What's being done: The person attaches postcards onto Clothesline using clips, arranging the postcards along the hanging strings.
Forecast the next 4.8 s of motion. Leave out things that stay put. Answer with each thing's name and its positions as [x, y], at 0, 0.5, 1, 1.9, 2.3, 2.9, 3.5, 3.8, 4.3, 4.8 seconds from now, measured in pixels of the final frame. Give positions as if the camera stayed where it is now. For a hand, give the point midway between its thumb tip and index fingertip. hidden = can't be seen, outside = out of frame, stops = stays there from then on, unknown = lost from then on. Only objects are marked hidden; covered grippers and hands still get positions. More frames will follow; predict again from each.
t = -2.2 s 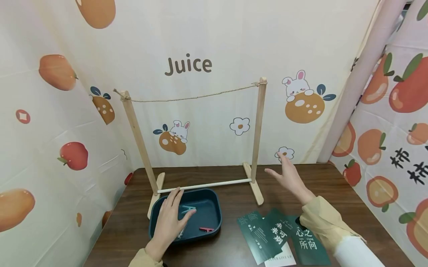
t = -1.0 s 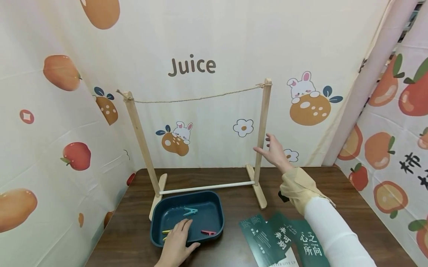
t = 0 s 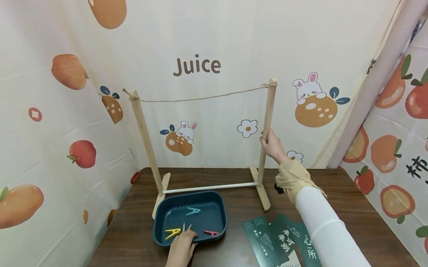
wooden clothesline rack: [210, 188] [210, 187] [212, 188] [220, 189] [224, 190] [229, 190] [234, 189] stops
dark blue plastic tray: [191, 218] [190, 218] [191, 218] [200, 218] [205, 216] [210, 214] [215, 213] stops
red clip: [211, 233] [211, 233] [211, 233] [221, 235] [225, 233] [230, 232] [234, 231] stops
yellow clip: [173, 234] [173, 234] [173, 234] [182, 231] [187, 229] [192, 226] [196, 224] stops
left hand: [197, 245] [197, 246] [197, 246] [207, 247] [211, 245] [216, 243] [220, 241] stops
right hand: [263, 135] [263, 136] [266, 137] [279, 140] [284, 141] [292, 143] [298, 142] stops

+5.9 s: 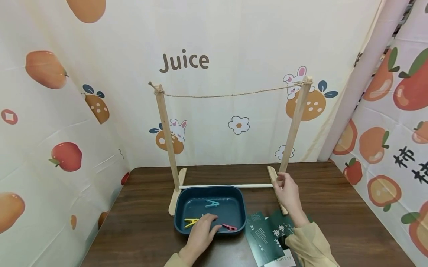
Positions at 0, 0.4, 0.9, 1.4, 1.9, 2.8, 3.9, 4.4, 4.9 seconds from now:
red clip: [229, 227] [229, 227] [229, 227] [229, 227] [229, 227] [229, 226] [227, 221] [221, 215] [217, 212]
left hand: [220, 225] [221, 223] [222, 224] [222, 225] [223, 228] [223, 231] [225, 224] [222, 217] [218, 213]
right hand: [278, 178] [266, 192] [255, 206] [246, 216] [244, 219] [245, 220] [245, 219] [247, 219] [266, 227]

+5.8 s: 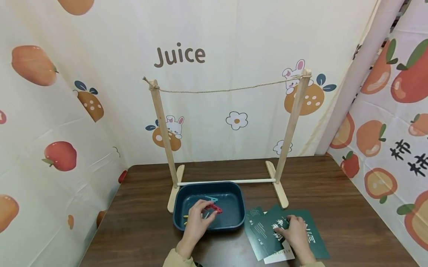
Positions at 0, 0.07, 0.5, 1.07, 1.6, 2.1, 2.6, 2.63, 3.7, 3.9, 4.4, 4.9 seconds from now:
red clip: [215, 208] [215, 209] [215, 208] [215, 208] [215, 207] [214, 206] [214, 206] [214, 205] [199, 191] [197, 185] [189, 169] [184, 152]
dark green postcard reading 未来可期: [272, 228] [272, 228] [271, 228] [272, 228] [271, 231] [270, 231] [270, 226] [270, 225] [261, 203] [256, 198] [242, 184] [228, 173]
left hand: [216, 210] [216, 210] [216, 210] [216, 210] [215, 209] [215, 208] [214, 207] [214, 207] [202, 192] [200, 187] [193, 171] [187, 153]
right hand: [284, 227] [285, 227] [285, 226] [287, 228] [286, 230] [285, 223] [284, 218] [284, 217] [269, 192] [262, 188] [252, 177] [236, 164]

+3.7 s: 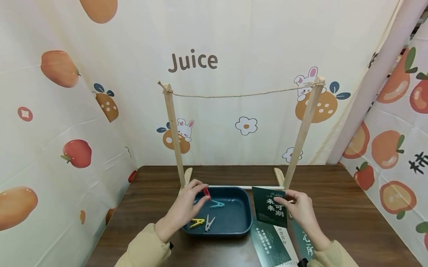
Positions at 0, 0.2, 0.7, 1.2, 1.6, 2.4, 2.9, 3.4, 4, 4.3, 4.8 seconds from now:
red clip: [207, 194] [205, 188] [198, 171] [194, 155] [190, 138] [187, 117] [184, 103] [183, 93] [182, 86] [184, 86] [188, 86]
dark green postcard reading 未来可期: [270, 207] [265, 202] [253, 187] [238, 176] [226, 167] [210, 151] [201, 140] [196, 133] [190, 128] [188, 125] [188, 122]
left hand: [209, 195] [208, 190] [202, 174] [197, 155] [194, 138] [190, 116] [187, 101] [186, 91] [184, 82] [186, 81] [192, 79]
right hand: [277, 199] [270, 194] [261, 183] [244, 169] [233, 158] [217, 143] [207, 130] [202, 122] [198, 115] [196, 111] [196, 108]

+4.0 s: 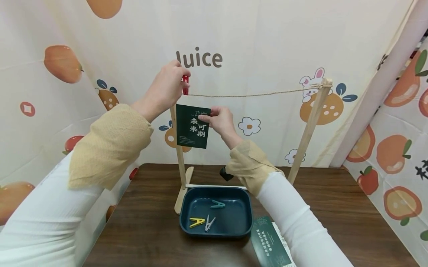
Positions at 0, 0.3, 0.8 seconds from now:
left hand: [188, 81] [190, 79] [196, 78]

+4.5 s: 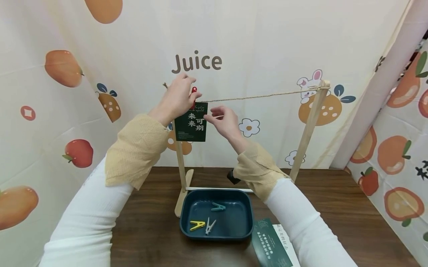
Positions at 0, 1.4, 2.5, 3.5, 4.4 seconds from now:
left hand: [197, 85] [202, 127] [199, 182] [197, 212] [196, 224]
right hand: [208, 112] [241, 158] [252, 192] [254, 212] [252, 216]

